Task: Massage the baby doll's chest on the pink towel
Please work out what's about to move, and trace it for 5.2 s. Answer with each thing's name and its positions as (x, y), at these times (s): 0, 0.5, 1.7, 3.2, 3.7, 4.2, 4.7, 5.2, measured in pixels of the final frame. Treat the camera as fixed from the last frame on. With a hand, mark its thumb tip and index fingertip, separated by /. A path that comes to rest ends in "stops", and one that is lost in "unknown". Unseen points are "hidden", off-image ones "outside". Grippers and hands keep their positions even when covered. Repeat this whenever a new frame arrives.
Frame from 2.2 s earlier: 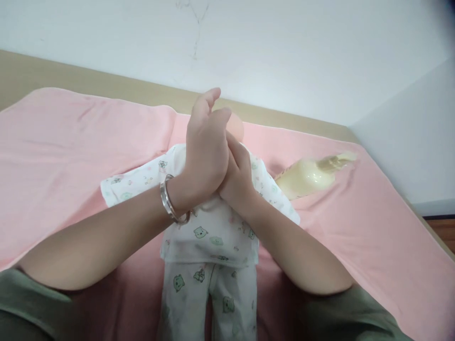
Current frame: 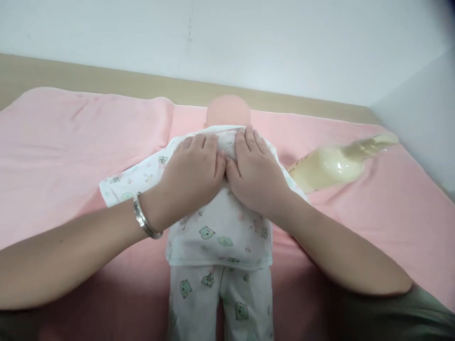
left hand: (220, 156)/(221, 151) (226, 155)/(218, 158) (223, 152)/(217, 157) (223, 159)/(219, 157) (219, 163)/(230, 143) (219, 161)/(230, 140) (209, 149)/(213, 124) (208, 152)/(214, 126)
right hand: (229, 155)/(238, 132) (236, 167)/(244, 155) (231, 162)/(237, 149) (233, 160)/(236, 152) (234, 158)/(235, 155) (230, 161)/(224, 140) (222, 175)/(210, 141) (219, 181)/(197, 155)

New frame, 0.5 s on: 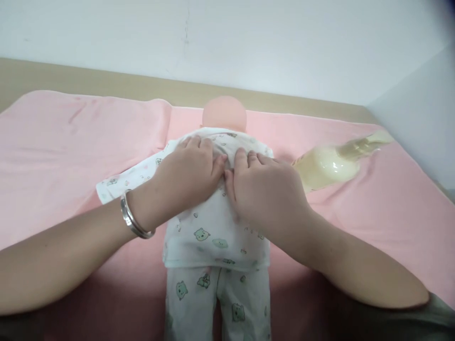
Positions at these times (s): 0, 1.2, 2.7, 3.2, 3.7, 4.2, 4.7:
left hand: (222, 156)/(214, 159) (219, 153)/(214, 158) (219, 160)/(215, 158) (215, 164)/(227, 144) (215, 162)/(226, 141) (204, 151)/(208, 126) (202, 153)/(209, 127)
right hand: (232, 168)/(240, 156) (227, 163)/(233, 150) (229, 161)/(233, 153) (230, 159)/(231, 156) (226, 162)/(220, 141) (217, 176)/(205, 142) (215, 182)/(192, 156)

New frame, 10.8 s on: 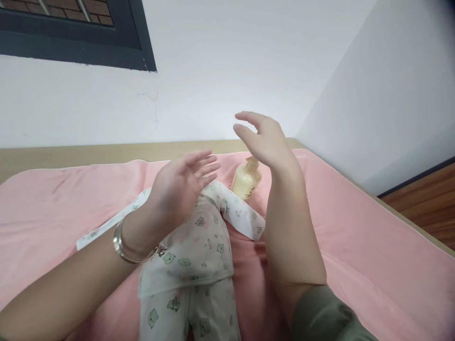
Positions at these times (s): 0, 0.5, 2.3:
left hand: (200, 153)/(212, 153) (216, 134)/(237, 139) unknown
right hand: (238, 124)/(231, 115) (222, 122)/(222, 144) unknown

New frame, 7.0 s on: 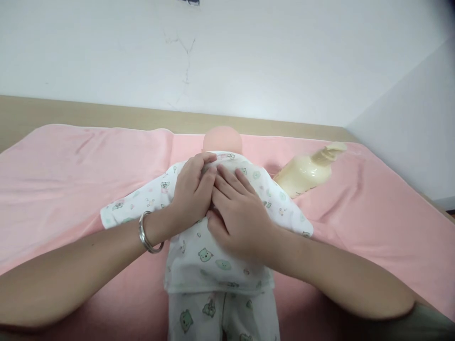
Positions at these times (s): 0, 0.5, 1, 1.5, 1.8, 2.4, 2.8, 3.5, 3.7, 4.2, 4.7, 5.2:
left hand: (210, 169)/(216, 160) (213, 173)/(218, 161) (207, 174)/(207, 162) (212, 173)/(211, 163) (218, 188)/(216, 174) (219, 186)/(216, 187) (215, 174)/(210, 177) (216, 172)/(210, 175) (216, 172)/(209, 174) (217, 175)/(208, 181) (222, 174)/(211, 184) (229, 185)/(216, 175)
right hand: (209, 210)/(199, 181) (224, 181)/(222, 156) (230, 177)/(226, 165) (228, 177)/(230, 160) (230, 175)/(230, 183) (232, 174)/(233, 181) (231, 179)/(239, 190) (233, 167)/(237, 181) (233, 167)/(237, 182) (233, 168)/(238, 181) (234, 181)/(236, 191) (234, 170)/(238, 183)

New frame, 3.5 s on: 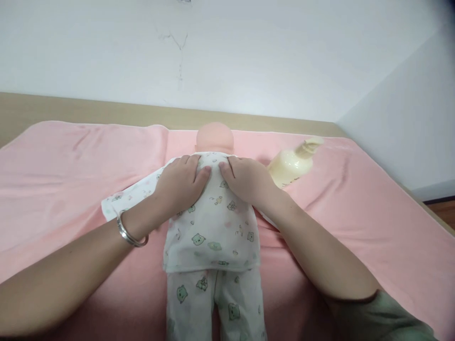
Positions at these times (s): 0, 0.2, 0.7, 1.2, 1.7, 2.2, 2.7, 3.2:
left hand: (207, 166)/(203, 169) (207, 165)/(202, 168) (208, 168)/(200, 174) (213, 167)/(203, 177) (219, 177)/(208, 169) (215, 179)/(216, 170) (212, 168)/(208, 166) (217, 185)/(212, 167)
right hand: (223, 161)/(228, 174) (224, 161)/(228, 175) (223, 161)/(229, 174) (223, 173)/(226, 182) (224, 163)/(229, 176) (225, 172)/(228, 180) (224, 176)/(228, 185) (223, 166)/(227, 175)

